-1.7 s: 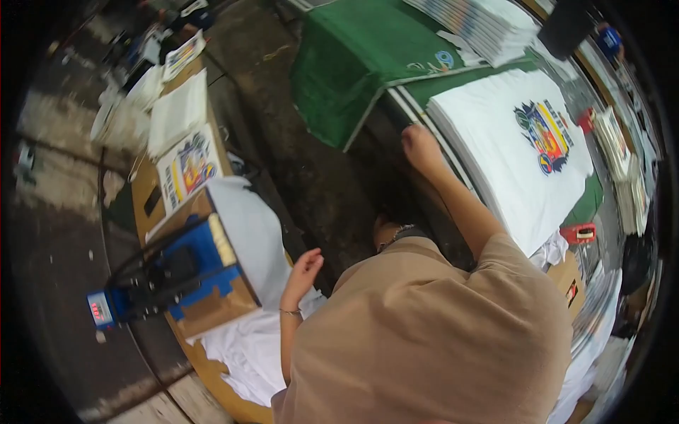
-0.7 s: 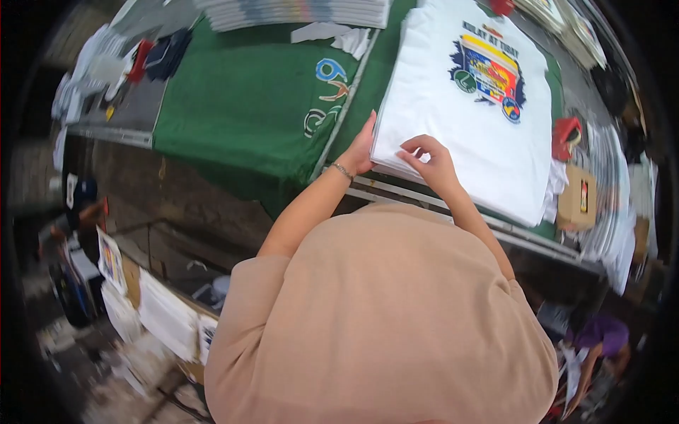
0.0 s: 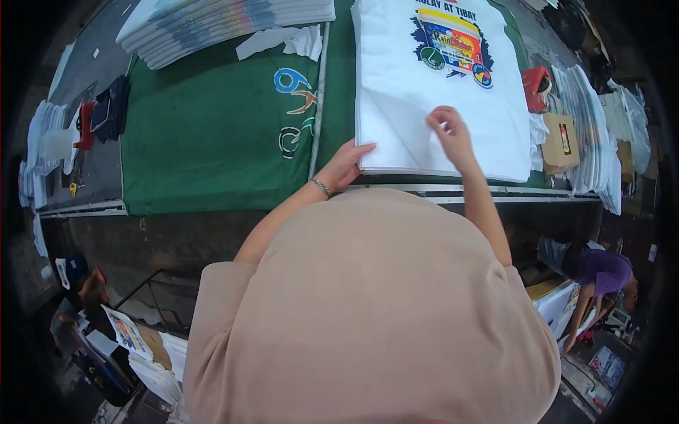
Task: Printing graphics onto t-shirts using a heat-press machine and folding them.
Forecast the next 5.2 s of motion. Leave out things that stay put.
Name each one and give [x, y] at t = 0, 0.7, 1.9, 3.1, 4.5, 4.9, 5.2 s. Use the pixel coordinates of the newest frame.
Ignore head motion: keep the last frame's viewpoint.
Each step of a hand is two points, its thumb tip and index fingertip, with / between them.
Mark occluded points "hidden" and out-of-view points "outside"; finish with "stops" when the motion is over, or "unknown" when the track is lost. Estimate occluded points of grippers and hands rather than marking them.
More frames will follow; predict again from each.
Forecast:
left hand: [373, 143]/[378, 141] [371, 143]/[377, 140] [360, 141]/[370, 142] [366, 142]/[373, 140] [359, 141]/[371, 142] [360, 142]/[369, 142] [354, 137]/[370, 138]
right hand: [423, 126]/[425, 122] [395, 139]/[395, 136] [375, 150]/[386, 143] [401, 132]/[403, 130] [375, 149]/[378, 146] [394, 134]/[400, 132] [371, 150]/[377, 148]

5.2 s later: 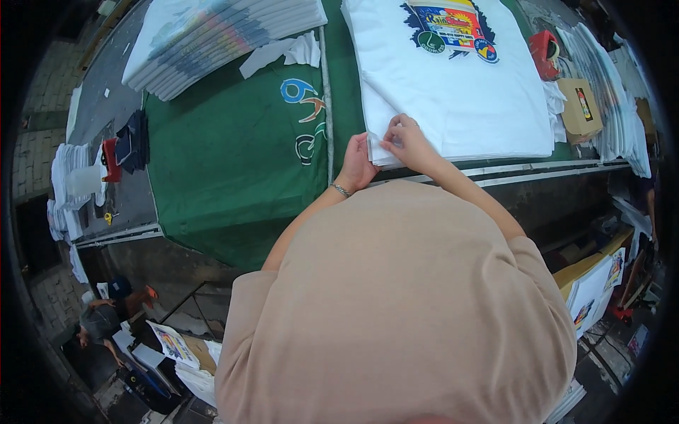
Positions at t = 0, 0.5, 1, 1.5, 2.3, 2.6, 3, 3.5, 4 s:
right hand: [385, 146]/[391, 143] [419, 115]/[424, 113] [401, 132]/[403, 130] [383, 148]/[390, 143] [385, 151]/[393, 147] [410, 129]/[410, 125] [387, 150]/[393, 144] [429, 108]/[430, 105] [389, 143]/[391, 141]

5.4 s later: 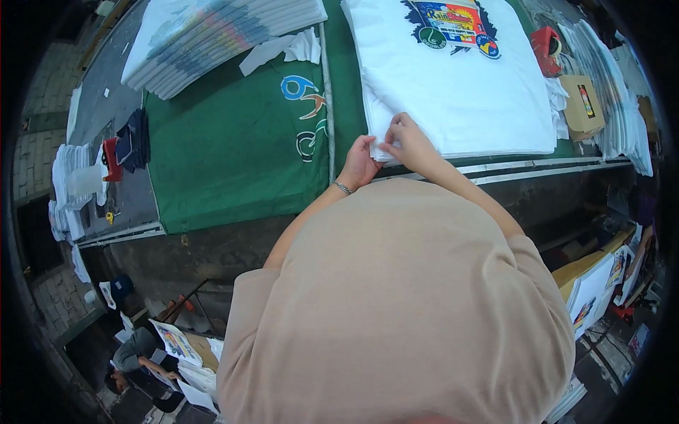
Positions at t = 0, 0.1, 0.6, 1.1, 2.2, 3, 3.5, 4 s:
left hand: [371, 136]/[384, 134] [373, 137]/[386, 135] [375, 138]/[384, 133] [377, 138]/[385, 134] [369, 135]/[383, 132] [372, 138]/[385, 135] [369, 135]/[386, 133] [384, 138]/[386, 133]
right hand: [387, 145]/[394, 140] [387, 144]/[393, 141] [401, 134]/[408, 127] [411, 126]/[411, 122] [385, 146]/[393, 141] [394, 142]/[397, 138] [389, 144]/[395, 141] [425, 109]/[425, 106]

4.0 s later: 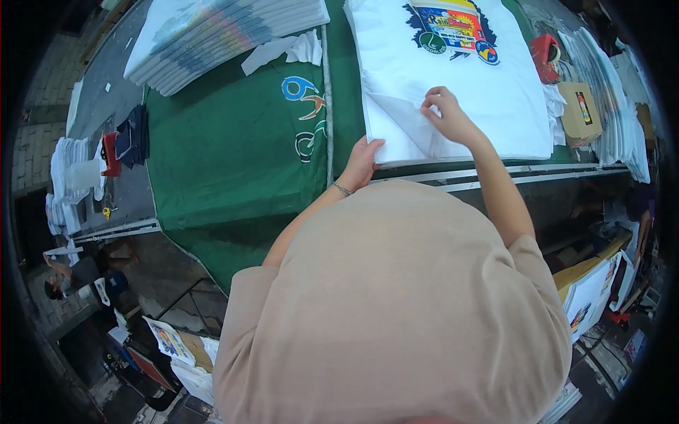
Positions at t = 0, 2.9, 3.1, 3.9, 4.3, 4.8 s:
bundle of white printed t-shirts: [448, 64] outside hidden [462, 27] [458, 28] outside

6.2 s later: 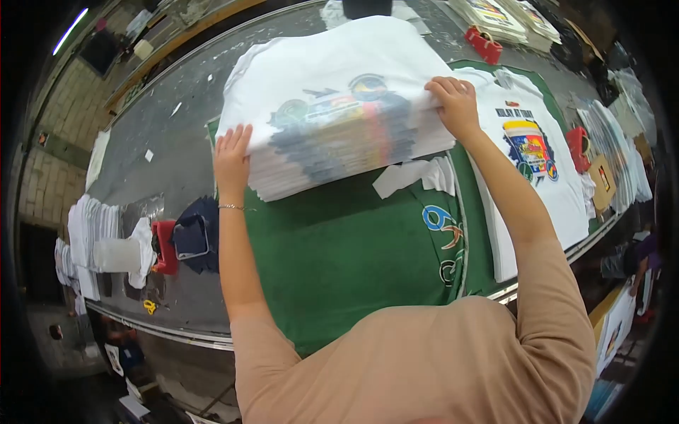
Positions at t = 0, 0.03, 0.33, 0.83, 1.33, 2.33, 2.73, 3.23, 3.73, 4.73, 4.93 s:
bundle of white printed t-shirts: [334, 85] [335, 83] [288, 96] stops
left hand: [243, 154]/[249, 128] [242, 154]/[249, 128] [269, 178]/[262, 151] [536, 341]/[542, 339] [518, 418]/[519, 420] unknown
right hand: [443, 107]/[430, 92] [444, 104]/[431, 90] [477, 194]/[473, 181] [535, 399]/[543, 402] [511, 420]/[508, 421] outside outside outside outside outside outside

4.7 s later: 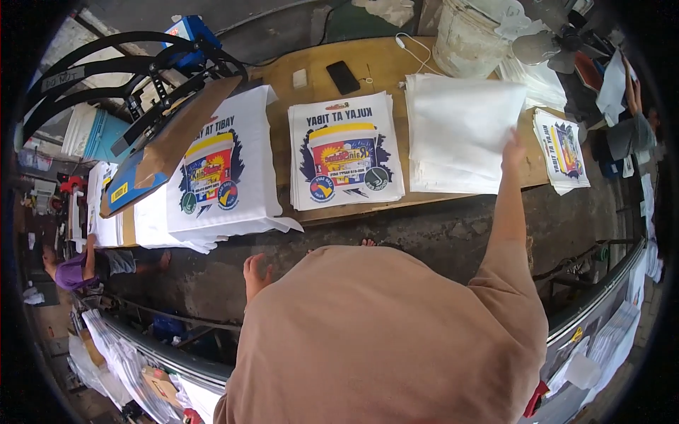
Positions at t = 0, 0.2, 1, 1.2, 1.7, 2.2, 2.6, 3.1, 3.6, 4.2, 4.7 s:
white printed t-shirt: [223, 175] [223, 175] [223, 175] [223, 175] [195, 199] [162, 378] outside outside outside outside outside
left hand: [270, 268]/[261, 256] [273, 274]/[264, 262] [213, 265]/[208, 262] [170, 236]/[172, 234] [147, 244]/[153, 239] outside outside outside outside outside outside
right hand: [509, 142]/[511, 131] [500, 154]/[502, 146] [405, 144]/[405, 133] [315, 184]/[313, 181] [275, 179]/[276, 166] [80, 252]/[81, 253] [99, 399]/[99, 400] outside outside [199, 418]/[202, 416] outside

